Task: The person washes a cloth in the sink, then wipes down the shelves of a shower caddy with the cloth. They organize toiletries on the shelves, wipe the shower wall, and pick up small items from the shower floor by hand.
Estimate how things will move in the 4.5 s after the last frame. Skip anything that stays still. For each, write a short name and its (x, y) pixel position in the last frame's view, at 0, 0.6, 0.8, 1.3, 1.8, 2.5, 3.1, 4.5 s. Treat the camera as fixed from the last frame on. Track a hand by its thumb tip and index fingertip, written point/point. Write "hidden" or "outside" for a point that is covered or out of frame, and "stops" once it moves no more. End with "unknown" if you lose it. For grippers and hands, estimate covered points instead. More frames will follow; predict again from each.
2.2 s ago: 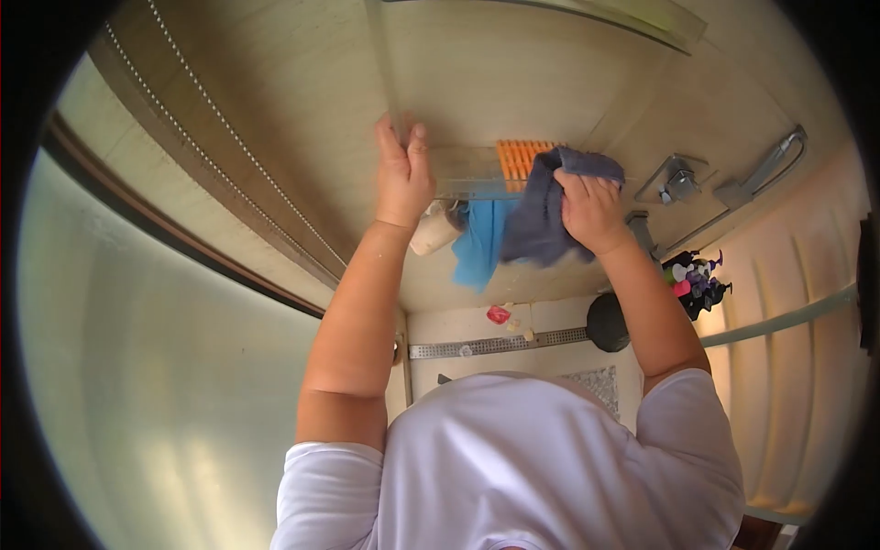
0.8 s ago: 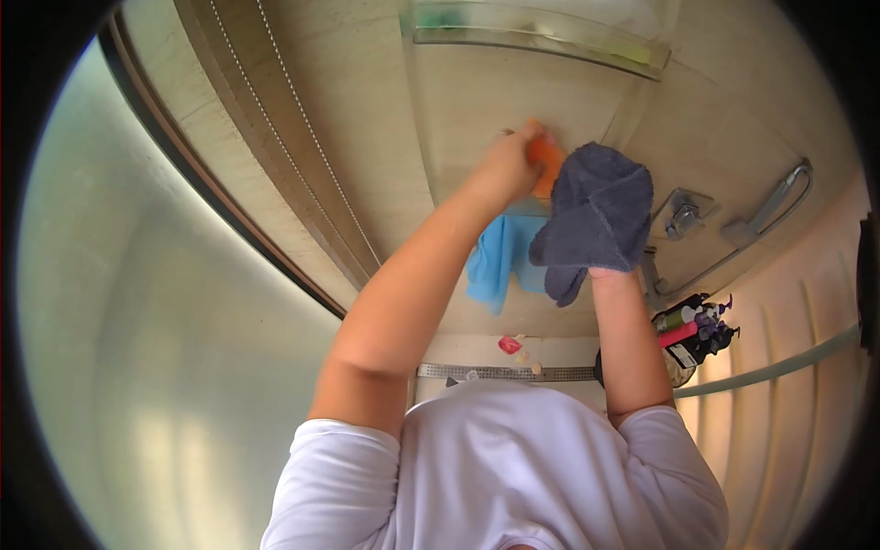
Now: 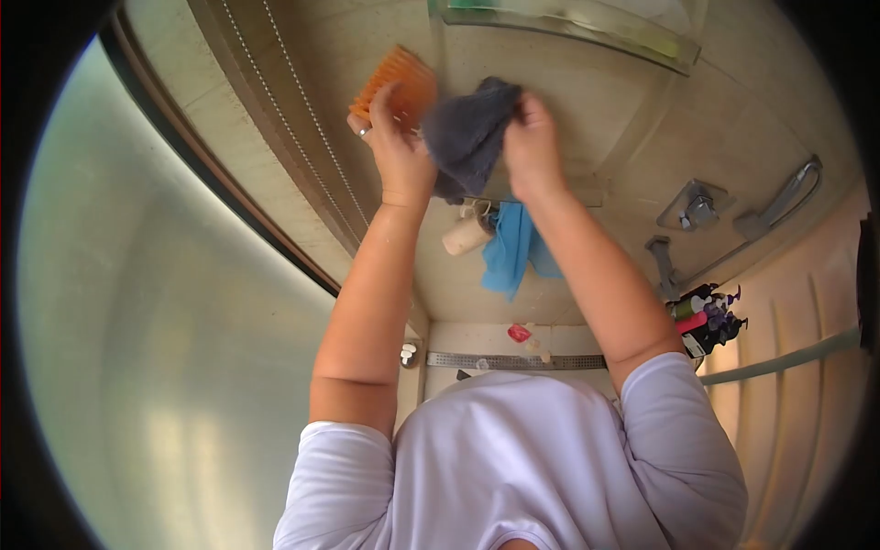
dark gray cloth: (467, 135) (537, 199) (528, 196) (528, 194) (517, 190) (667, 276) (579, 224) (506, 244)
orange slotted soap dish: (396, 85) (448, 81) (449, 85) (449, 86) (453, 88) (468, 86) (479, 81) (469, 84)
left hand: (438, 113)/(397, 83) (461, 103)/(448, 81) (459, 107)/(452, 79) (456, 107)/(450, 77) (456, 109)/(450, 78) (467, 111)/(454, 78) (468, 102)/(459, 75) (467, 113)/(451, 79)
right hand: (495, 116)/(492, 97) (490, 174)/(483, 152) (492, 184)/(482, 168) (490, 180)/(477, 162) (487, 174)/(478, 157) (688, 245)/(673, 224) (601, 186)/(599, 183) (521, 222)/(516, 201)

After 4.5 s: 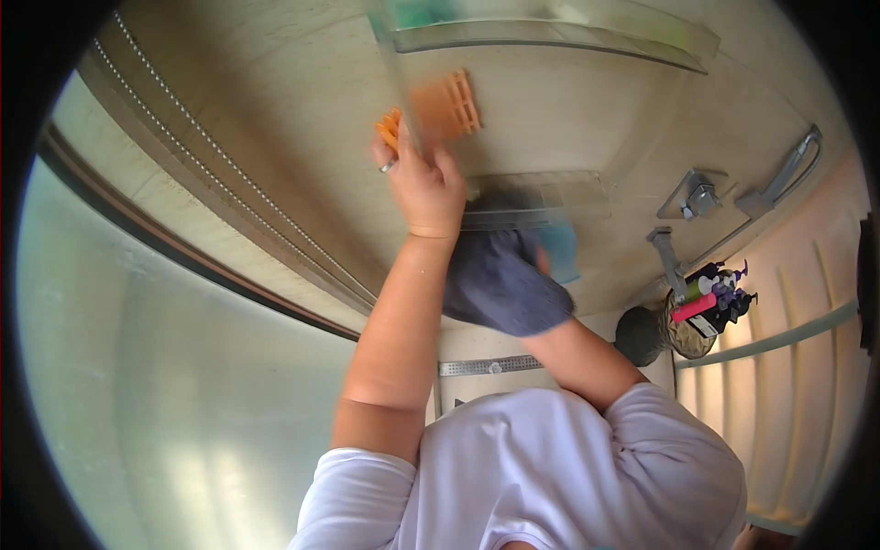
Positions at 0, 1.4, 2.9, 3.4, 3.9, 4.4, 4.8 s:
dark gray cloth: (500, 272) (560, 180) (554, 210) (625, 192) (440, 276) (637, 282) (674, 308)
orange slotted soap dish: (432, 111) (427, 110) (426, 115) (358, 138) (501, 166) (552, 225) (569, 175)
left hand: (436, 140)/(411, 105) (435, 137)/(413, 102) (433, 143)/(409, 104) (375, 148)/(342, 122) (487, 262)/(450, 253) (504, 246)/(495, 204) (545, 156)/(540, 134)
right hand: (514, 245)/(506, 224) (595, 198)/(590, 195) (523, 198)/(496, 199) (691, 149)/(669, 122) (416, 346)/(382, 333) (705, 235)/(686, 226) (721, 288)/(709, 270)

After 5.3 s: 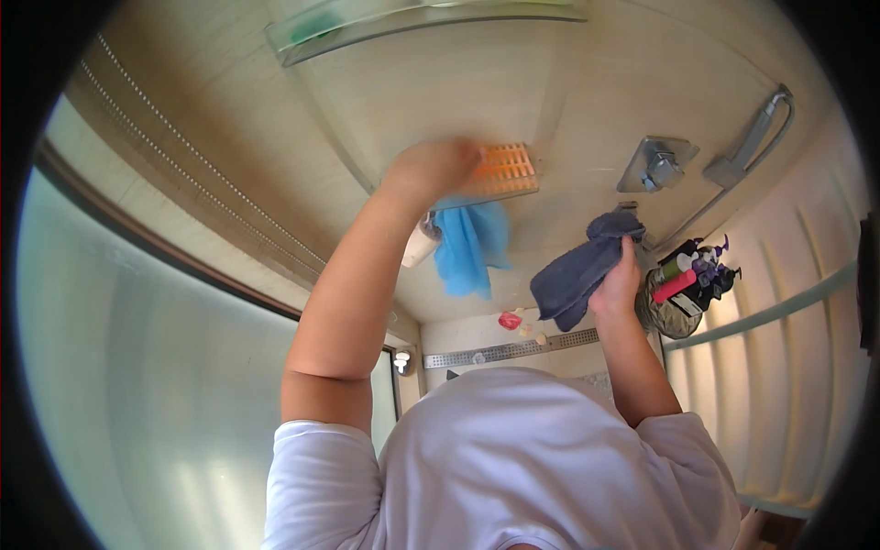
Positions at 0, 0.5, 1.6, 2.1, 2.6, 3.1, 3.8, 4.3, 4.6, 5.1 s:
dark gray cloth: (580, 272) (434, 186) (276, 203) (342, 168) (249, 288) (266, 367) (280, 378) (295, 364) (293, 365) (300, 363)
orange slotted soap dish: (498, 170) (459, 189) stops
small white mesh pouch: hidden hidden outside outside outside (379, 177) (414, 154) (448, 163) (447, 164) (476, 144)
left hand: (480, 158)/(467, 159) (370, 177)/(362, 163) (268, 180)/(256, 156) (356, 157)/(345, 133) (225, 260)/(222, 240) (237, 343)/(239, 325) (265, 354)/(264, 334) (275, 339)/(277, 320) (276, 342)/(279, 322) (281, 340)/(285, 321)
right hand: (626, 233)/(608, 224) (439, 173)/(438, 147) (364, 163)/(344, 124) outside unknown

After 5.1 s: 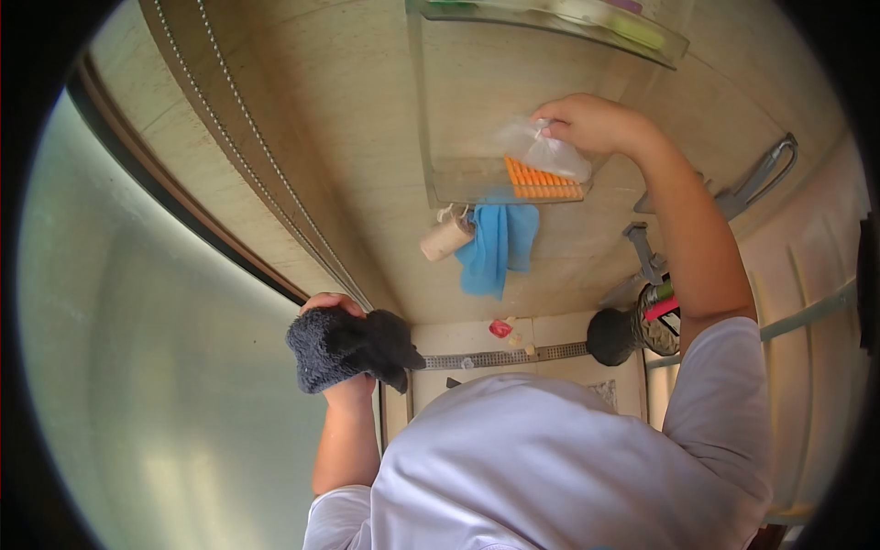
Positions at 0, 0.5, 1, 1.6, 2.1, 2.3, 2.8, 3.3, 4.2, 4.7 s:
dark gray cloth: (349, 348) (345, 351) (345, 352) (343, 357) (359, 350) (369, 336) (389, 337) (447, 277) (452, 246) (418, 265)
small white mesh pouch: (547, 148) (526, 159) (543, 168) (543, 168) (543, 168) (543, 168) (543, 168) (543, 168) hidden hidden
large white mesh pouch: outside outside outside outside (532, 121) (547, 115) (447, 122) (466, 98) (473, 116) (469, 159)
left hand: (329, 321)/(333, 300) (320, 320)/(328, 303) (323, 318)/(330, 303) (323, 326)/(328, 312) (340, 315)/(345, 304) (370, 302)/(374, 287) (385, 299)/(394, 285) (473, 247)/(482, 208) (451, 177)/(451, 176) (429, 225)/(426, 196)
right hand: (548, 133)/(534, 122) (553, 152)/(535, 128) outside outside (610, 83)/(591, 67) (592, 93)/(585, 87) (489, 110)/(480, 97) (503, 83)/(507, 69) (506, 100)/(501, 85) (470, 148)/(461, 125)

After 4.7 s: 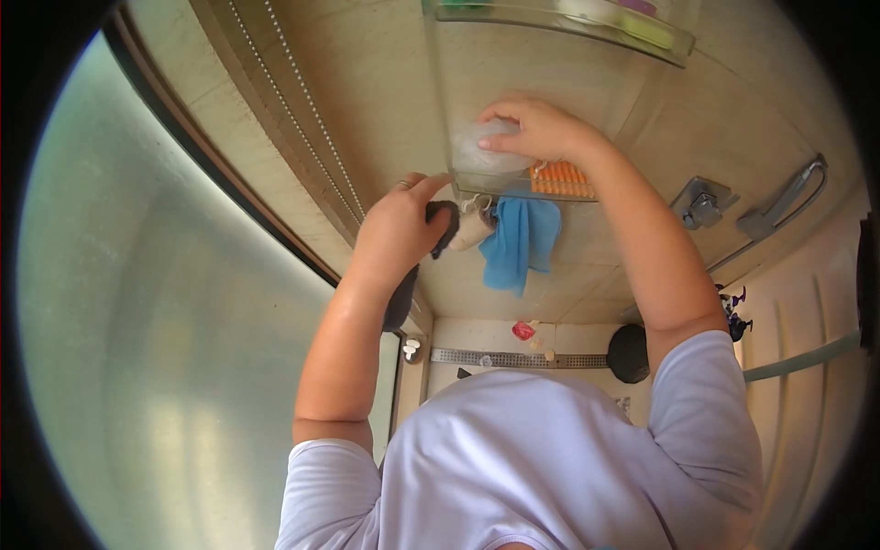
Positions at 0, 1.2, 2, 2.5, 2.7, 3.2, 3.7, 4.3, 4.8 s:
dark gray cloth: (429, 245) (443, 264) (423, 276) (446, 291) (447, 295) (445, 297) (444, 297) (440, 302) (442, 304)
white oval soap bar: (588, 10) (580, 4) (562, 108) (551, 152) (557, 160) (569, 152) stops
light green soap bar: (646, 30) (646, 30) (646, 30) (646, 30) (646, 30) (646, 30) (646, 30) (646, 30) (626, 26)
small purple soap piece: (635, 5) (635, 5) (635, 5) (635, 5) (635, 5) (635, 5) (632, 2) (613, 0) hidden
left hand: (443, 208)/(443, 181) (444, 238)/(434, 186) (416, 254)/(405, 210) (438, 268)/(434, 226) (440, 272)/(437, 232) (436, 274)/(433, 235) (438, 275)/(435, 234) (434, 278)/(429, 238) (439, 280)/(435, 243)
right hand: (487, 140)/(483, 119) (607, 12)/outside outside (566, 160)/(546, 150) (569, 174)/(543, 155) (584, 157)/(554, 126) (672, 38)/outside (631, 33)/(606, 11) (601, 28)/(597, 10)

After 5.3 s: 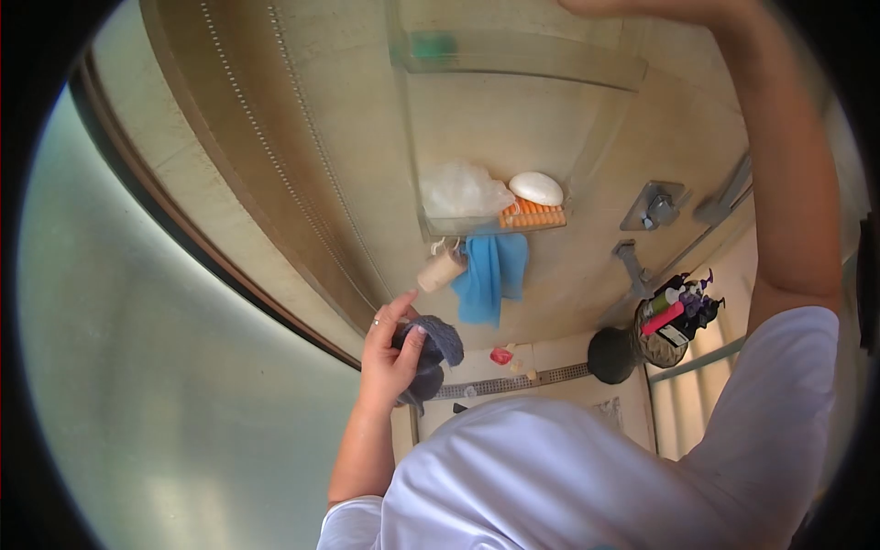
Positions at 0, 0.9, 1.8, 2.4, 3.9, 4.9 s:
dark gray cloth: (436, 351) (436, 351) (434, 352) (429, 356) (430, 359) (499, 287)
light green soap bar: (563, 112) (532, 181) (517, 191) (508, 193) (514, 200) (510, 205)
small purple soap piece: hidden (533, 159) (527, 166) hidden (533, 188) (532, 195)

